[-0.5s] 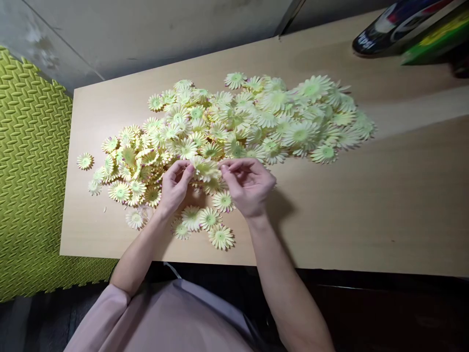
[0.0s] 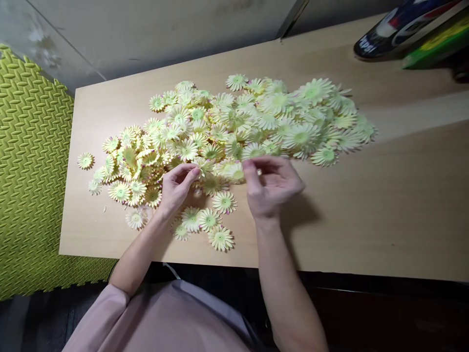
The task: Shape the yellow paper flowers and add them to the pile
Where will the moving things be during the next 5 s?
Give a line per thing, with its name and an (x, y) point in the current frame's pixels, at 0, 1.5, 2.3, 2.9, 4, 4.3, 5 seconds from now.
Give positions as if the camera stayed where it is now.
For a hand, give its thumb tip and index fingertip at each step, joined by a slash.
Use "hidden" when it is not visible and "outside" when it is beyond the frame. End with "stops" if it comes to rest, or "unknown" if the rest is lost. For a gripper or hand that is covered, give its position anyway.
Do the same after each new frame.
yellow paper flower: hidden (210, 172) (231, 171) hidden hidden hidden hidden
yellow paper flower: hidden hidden hidden (210, 174) (277, 140) (297, 131) (287, 141)
right hand: (243, 163)/(250, 161) (208, 182)/(216, 171) (240, 167)/(247, 166) (217, 174)/(217, 174) (236, 172)/(242, 152) (274, 145)/(296, 127) (266, 172)/(269, 164)

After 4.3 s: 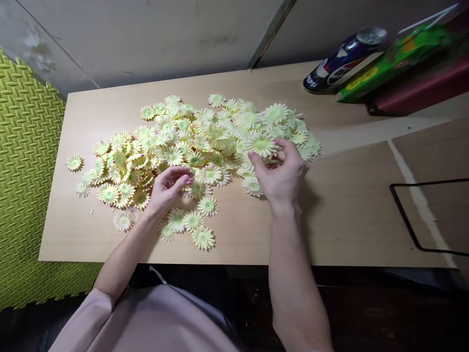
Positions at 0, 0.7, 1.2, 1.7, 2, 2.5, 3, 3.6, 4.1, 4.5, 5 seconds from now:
yellow paper flower: (262, 144) (254, 152) stops
yellow paper flower: hidden (245, 198) (245, 198) (240, 184) (242, 177) (196, 180) (198, 176) (196, 179) stops
left hand: (191, 179)/(191, 171) (191, 178)/(190, 173) (200, 193)/(201, 181) (199, 192)/(196, 183) (196, 186)/(196, 179) (194, 182)/(196, 174) (195, 184)/(196, 171) (197, 183)/(196, 177) stops
right hand: (247, 155)/(264, 141) (241, 179)/(245, 171) (235, 210)/(238, 193) (225, 184)/(232, 176) (238, 173)/(239, 174) (203, 183)/(197, 182) (200, 182)/(200, 181) (199, 186)/(196, 182) stops

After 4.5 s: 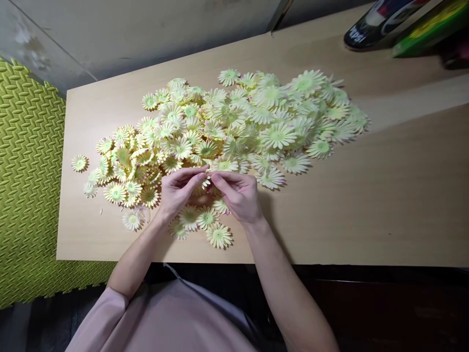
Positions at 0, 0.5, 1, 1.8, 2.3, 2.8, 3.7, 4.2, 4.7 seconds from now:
yellow paper flower: (208, 177) (207, 178) (207, 178) (207, 177) (208, 173) (209, 174) (242, 168) hidden hidden
stack of yellow paper flowers: hidden hidden hidden hidden hidden hidden (208, 186) (208, 186) (201, 169)
left hand: (207, 178)/(207, 172) (207, 177)/(207, 171) (207, 177)/(207, 171) (207, 177)/(206, 172) (209, 181)/(205, 178) (198, 172)/(195, 179) (201, 174)/(200, 163) (210, 185)/(209, 173) (191, 167)/(199, 172)
right hand: (212, 179)/(207, 176) (211, 180)/(208, 175) (212, 179)/(207, 175) (211, 178)/(207, 175) (209, 178)/(206, 179) (226, 169)/(222, 170) (243, 161)/(238, 161) (230, 189)/(228, 183) (200, 178)/(199, 176)

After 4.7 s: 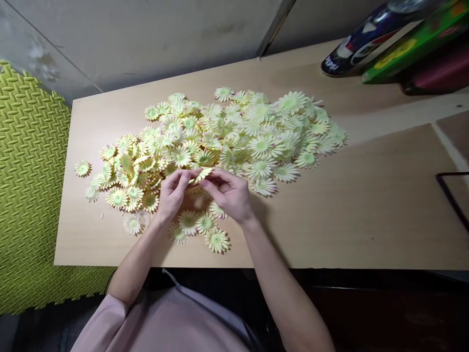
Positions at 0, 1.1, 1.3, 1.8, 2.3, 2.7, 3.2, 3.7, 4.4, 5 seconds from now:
left hand: (192, 173)/(199, 178) (201, 179)/(201, 176) stops

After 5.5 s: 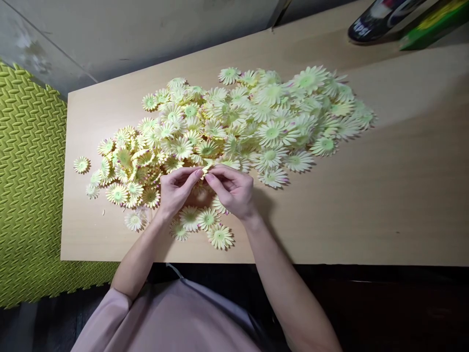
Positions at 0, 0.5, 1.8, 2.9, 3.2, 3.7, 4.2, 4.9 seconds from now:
stack of yellow paper flowers: (207, 169) (207, 168) (204, 174) (204, 169) (191, 168) (184, 168) (206, 167) (211, 167)
yellow paper flower: hidden hidden hidden hidden (210, 168) (269, 145) hidden hidden
left hand: (204, 173)/(204, 170) (207, 178)/(206, 172) (195, 169)/(197, 178) (195, 171)/(198, 173) (181, 161)/(181, 172) (173, 161)/(177, 166) (198, 174)/(201, 172) (200, 177)/(207, 170)
right hand: (207, 177)/(204, 181) (207, 178)/(205, 182) (243, 172)/(234, 180) (205, 179)/(205, 179) (219, 170)/(219, 176) (271, 154)/(265, 156) (208, 179)/(209, 178) (208, 178)/(207, 177)

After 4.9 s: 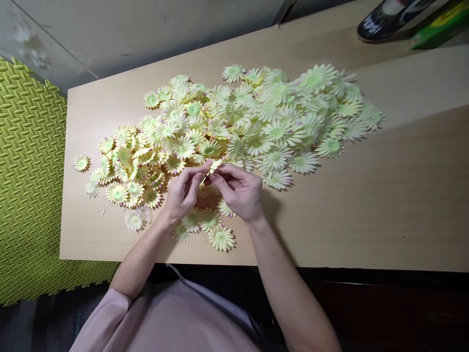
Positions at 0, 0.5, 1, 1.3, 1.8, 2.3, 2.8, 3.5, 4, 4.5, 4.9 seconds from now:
stack of yellow paper flowers: (214, 167) (218, 165) (215, 166) (214, 166) (191, 164) (202, 162) (211, 167) (210, 167) (207, 167) (204, 169) (185, 159)
yellow paper flower: hidden hidden hidden hidden (237, 158) (244, 140) hidden hidden hidden hidden hidden
yellow paper flower: hidden hidden hidden hidden hidden hidden hidden hidden hidden (210, 170) (271, 148)
left hand: (202, 178)/(209, 170) (198, 179)/(217, 169) (198, 178)/(213, 166) (206, 180)/(213, 168) (183, 162)/(179, 169) (191, 165)/(192, 160) (207, 175)/(208, 167) (206, 174)/(208, 167) (198, 170)/(197, 171) (199, 169)/(193, 173) (179, 161)/(176, 166)
right hand: (210, 178)/(209, 178) (206, 180)/(211, 179) (207, 180)/(209, 178) (208, 179)/(209, 178) (243, 167)/(241, 162) (222, 169)/(224, 167) (207, 179)/(207, 176) (208, 178)/(207, 174) (209, 176)/(206, 176) (218, 174)/(215, 175) (263, 158)/(264, 157)

